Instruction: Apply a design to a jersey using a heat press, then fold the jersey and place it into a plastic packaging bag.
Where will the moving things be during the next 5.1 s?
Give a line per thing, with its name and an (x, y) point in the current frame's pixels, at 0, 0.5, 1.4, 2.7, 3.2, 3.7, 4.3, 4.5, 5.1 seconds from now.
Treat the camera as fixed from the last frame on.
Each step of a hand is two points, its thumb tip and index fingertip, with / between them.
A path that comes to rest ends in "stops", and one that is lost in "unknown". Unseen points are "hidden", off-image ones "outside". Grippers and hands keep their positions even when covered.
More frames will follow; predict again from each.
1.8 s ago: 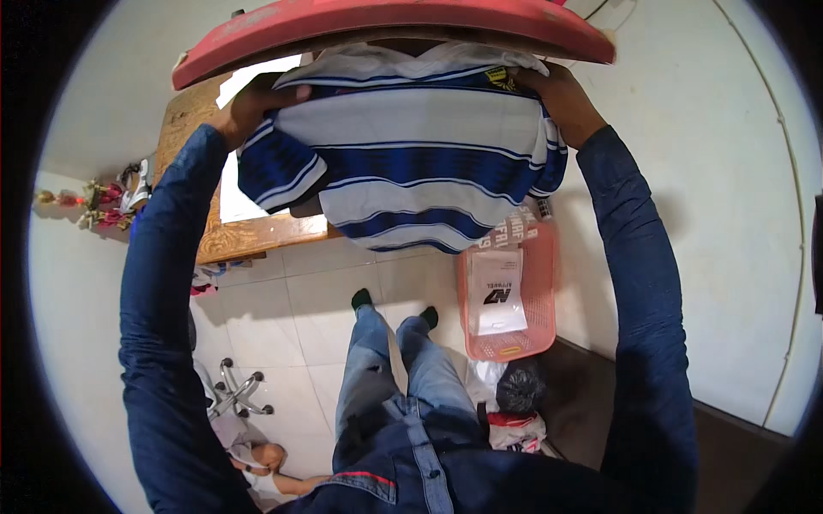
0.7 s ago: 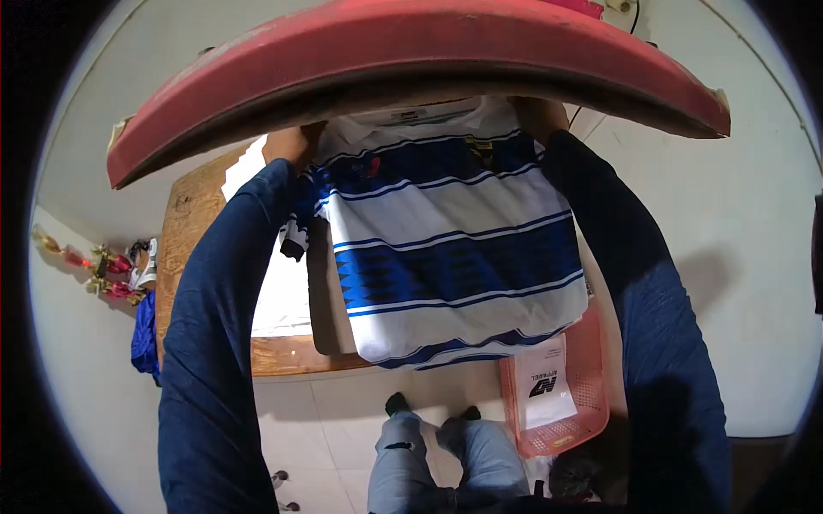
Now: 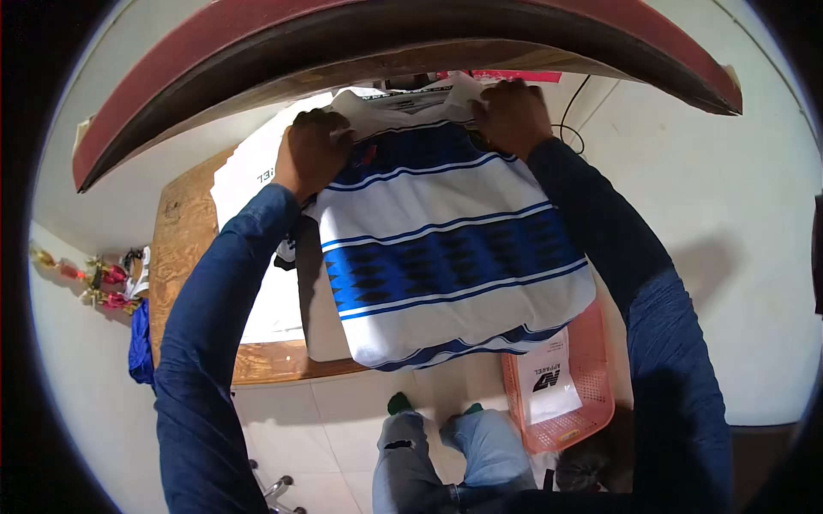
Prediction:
blue and white striped jersey: (441, 229) (443, 233) (434, 239) (423, 262) (442, 261) (440, 260) (435, 269) (430, 253) (417, 239)
left hand: (349, 136)/(343, 123) (294, 169)/(268, 153) (331, 280)/(308, 293) (279, 283)/(278, 276) (310, 307)/(302, 304) (301, 312)/(287, 297) (312, 287)/(287, 261) (344, 234)/(321, 197) (311, 128)/(296, 115)
right hand: (470, 108)/(489, 101) (536, 103)/(543, 102) (556, 221)/(566, 217) (577, 223)/(576, 210) (569, 254)/(572, 233) (574, 262)/(570, 262) (578, 259)/(585, 235) (506, 250)/(510, 209) (496, 249)/(503, 203)

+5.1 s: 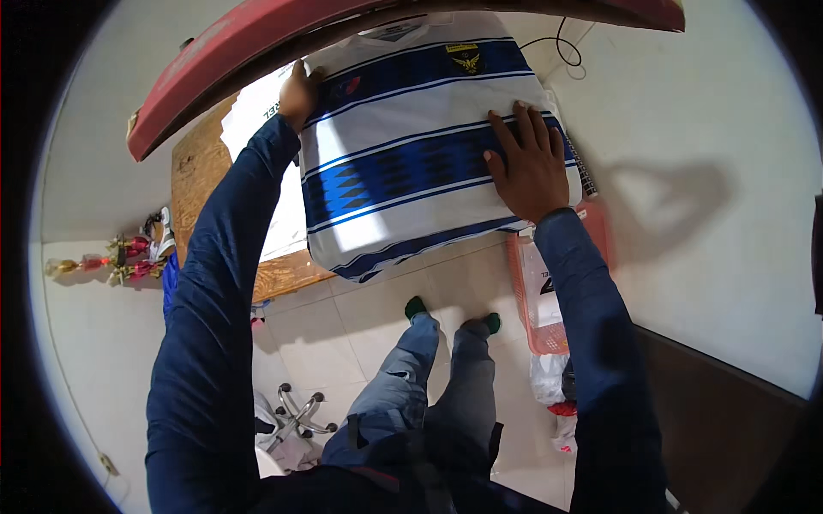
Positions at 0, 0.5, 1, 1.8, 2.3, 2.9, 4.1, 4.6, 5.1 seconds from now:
blue and white striped jersey: (424, 148) (447, 154) (435, 145) (449, 153) (435, 175) stops
red heat press lid with lever handle: (296, 18) (296, 18) (296, 18) (296, 18) (296, 18) (296, 18) (296, 18) (440, 51) (443, 75)
left hand: (320, 66)/(304, 56) (366, 72)/(348, 62) (405, 130)/(387, 90) (322, 213)/(345, 220) (335, 225)/(306, 212) (450, 224)/(434, 191) unknown
right hand: (492, 152)/(496, 113) (499, 147)/(510, 112) (471, 90)/(478, 60) (581, 156)/(574, 160) (569, 149)/(575, 139) (473, 209)/(472, 170) unknown

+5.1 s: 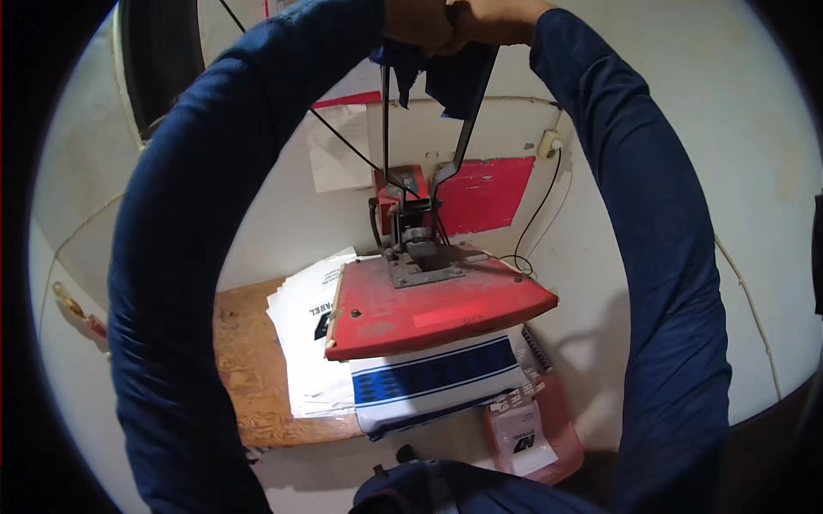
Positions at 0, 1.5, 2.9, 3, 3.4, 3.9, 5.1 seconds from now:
red heat press lid with lever handle: (435, 298) (434, 355) (430, 327) (431, 332) (431, 328) (427, 329) (425, 322)
left hand: (445, 33)/(405, 29) (464, 389)/(457, 386) (455, 392)/(462, 367) (465, 392)/(474, 373) (465, 401)/(469, 373) (460, 418)/(417, 402) (448, 407)/(447, 404)
right hand: (439, 42)/(445, 36) (472, 381)/(476, 373) (467, 401)/(483, 376) (463, 403)/(462, 398) (478, 386)/(473, 395) (460, 410)/(452, 391) (471, 403)/(466, 395)

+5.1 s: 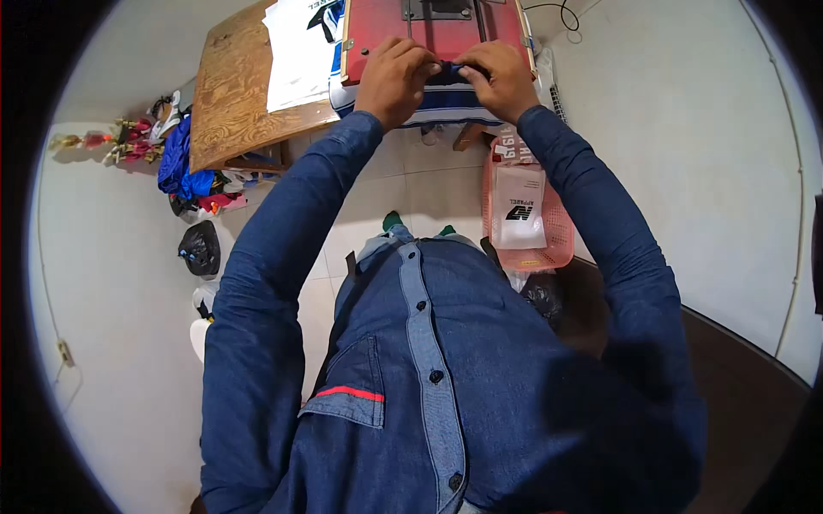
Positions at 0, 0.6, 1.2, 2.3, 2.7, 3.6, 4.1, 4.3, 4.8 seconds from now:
left hand: (431, 67)/(430, 63) (459, 81)/(467, 27) (450, 70)/(448, 32) (445, 77)/(454, 44) (456, 76)/(455, 39) (452, 75)/(444, 24) (446, 72)/(448, 24) (444, 76)/(446, 24) (458, 17)/outside
right hand: (463, 72)/(458, 60) (473, 46)/(469, 10) (466, 85)/(458, 38) outside (467, 80)/(463, 56) (460, 74)/(452, 26) (458, 72)/(453, 27) (457, 74)/(454, 27) (470, 13)/outside

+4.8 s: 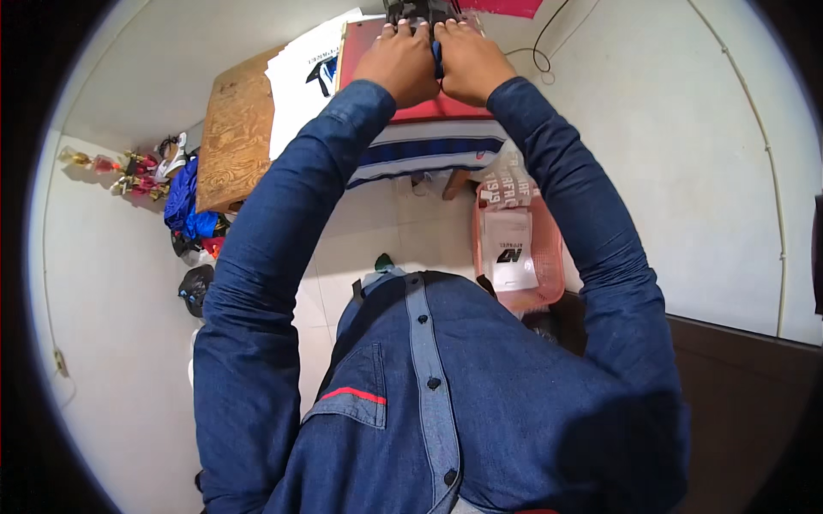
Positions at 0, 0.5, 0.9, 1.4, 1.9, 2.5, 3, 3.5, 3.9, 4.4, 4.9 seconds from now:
blue and white striped jersey: (424, 149) (424, 149) (424, 149) (424, 149) (424, 149) (424, 149) (424, 149) (424, 149) (424, 149) (424, 149) (422, 113)
red heat press lid with lever handle: (422, 77) (420, 57) (421, 51) (429, 39) (422, 31) (420, 19) (413, 14) stops
left hand: (433, 73)/(426, 33) outside outside unknown
right hand: (444, 68)/(438, 31) outside outside unknown

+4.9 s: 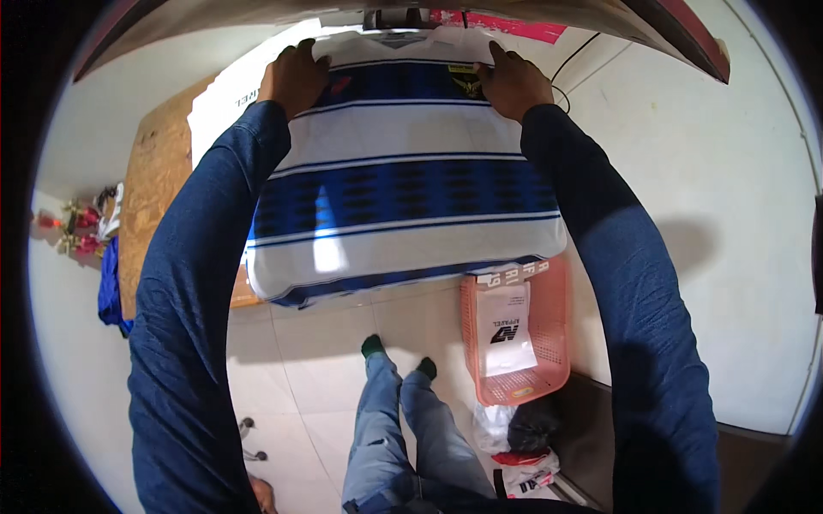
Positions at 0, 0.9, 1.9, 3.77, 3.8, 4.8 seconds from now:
blue and white striped jersey: (405, 167) (407, 171) (350, 258) (207, 139) (225, 142) (190, 167)
left hand: (328, 55)/(312, 44) (313, 56)/(310, 48) (199, 201)/(202, 199) (214, 177)/(225, 159) (200, 178)/(208, 160) (149, 148)/(148, 137)
right hand: (479, 65)/(496, 49) (487, 52)/(489, 40) (574, 210)/(574, 192) (315, 46)/(317, 38) (306, 52)/(311, 38) (264, 67)/(272, 55)

